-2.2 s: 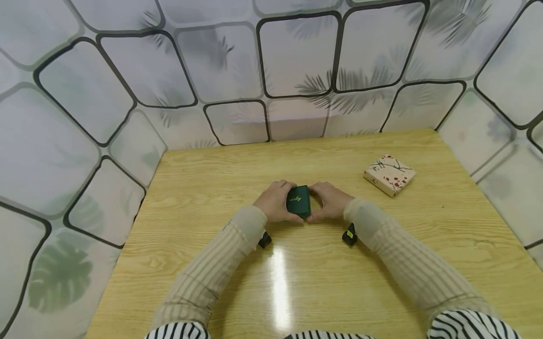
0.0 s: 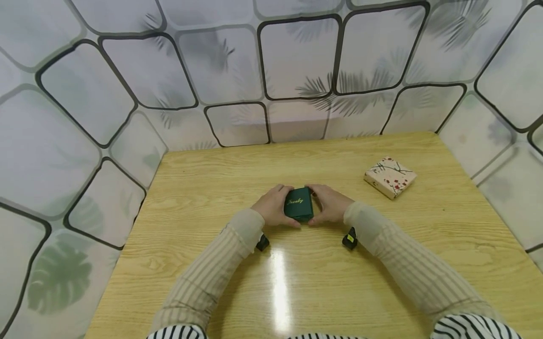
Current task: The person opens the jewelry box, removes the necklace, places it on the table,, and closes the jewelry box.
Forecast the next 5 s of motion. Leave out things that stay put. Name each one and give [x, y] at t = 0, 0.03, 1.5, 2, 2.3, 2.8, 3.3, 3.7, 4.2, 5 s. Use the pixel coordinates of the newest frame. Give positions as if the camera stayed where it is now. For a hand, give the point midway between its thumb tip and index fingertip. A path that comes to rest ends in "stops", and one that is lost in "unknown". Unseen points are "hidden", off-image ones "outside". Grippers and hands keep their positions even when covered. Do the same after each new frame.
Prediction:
green jewelry box lid with gold lettering: [297, 202] [297, 202] [300, 202] [300, 200] [299, 200] [299, 202] [295, 201] [290, 200] [280, 200] [259, 200]
green jewelry box base with black insert: [300, 215] [300, 214] [304, 214] [304, 213] [304, 214] [305, 213] [308, 208] [305, 209] [301, 208] [300, 208]
left hand: [298, 205] [298, 206] [304, 205] [303, 202] [303, 203] [302, 203] [299, 202] [294, 200] [283, 200] [262, 200]

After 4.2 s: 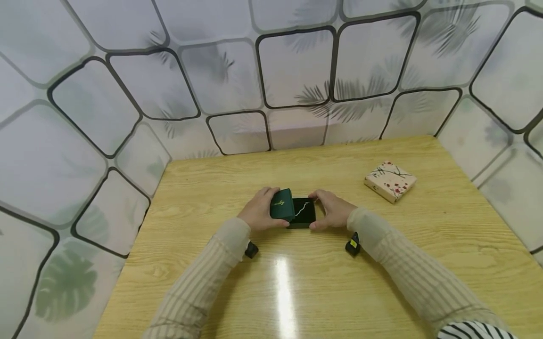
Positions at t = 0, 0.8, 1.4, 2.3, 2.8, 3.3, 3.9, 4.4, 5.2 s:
green jewelry box lid with gold lettering: [281, 204] [261, 205] [231, 197] [206, 202] [207, 204] [207, 206] [208, 207] [201, 210] [201, 210]
left hand: [284, 204] [263, 205] [232, 198] [206, 202] [208, 205] [208, 206] [210, 204] [238, 197] [278, 207]

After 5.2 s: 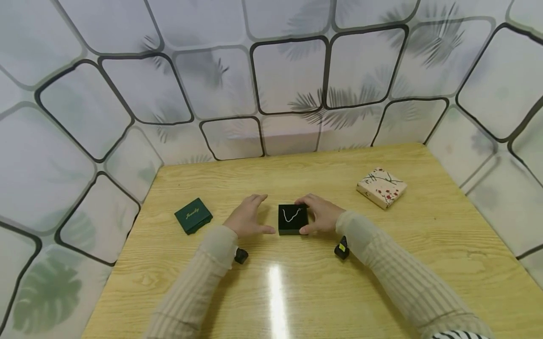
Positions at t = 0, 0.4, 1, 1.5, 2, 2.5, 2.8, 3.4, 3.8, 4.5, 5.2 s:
left hand: [271, 212] [281, 216] [283, 217] stops
right hand: [296, 216] [296, 217] [296, 217] [296, 217] [296, 217] [294, 214] [292, 212] [287, 218] [287, 220] [285, 215] [287, 214]

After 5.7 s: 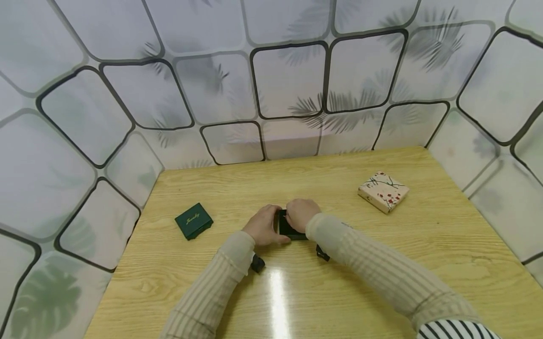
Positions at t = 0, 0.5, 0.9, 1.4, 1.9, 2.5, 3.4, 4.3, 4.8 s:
thin silver necklace: [288, 217] [291, 219] [293, 218] [295, 217] [297, 214] [300, 211] [305, 208] [309, 205] [309, 204]
right hand: [290, 217] [291, 215] [292, 212] [296, 209] [300, 207] [303, 202] [310, 196] [316, 191] [319, 187]

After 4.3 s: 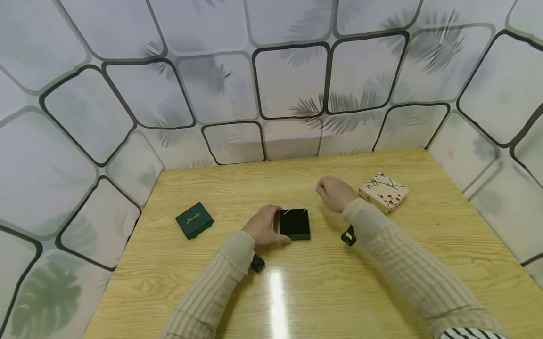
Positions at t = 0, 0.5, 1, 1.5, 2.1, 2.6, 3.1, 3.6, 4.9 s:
thin silver necklace: [310, 205] [311, 204] [311, 204] [308, 205] [298, 209] [291, 210] [289, 211] stops
right hand: [317, 191] [320, 187] [321, 187] [312, 189] [297, 193] [290, 212] [288, 213] [287, 211] [290, 209]

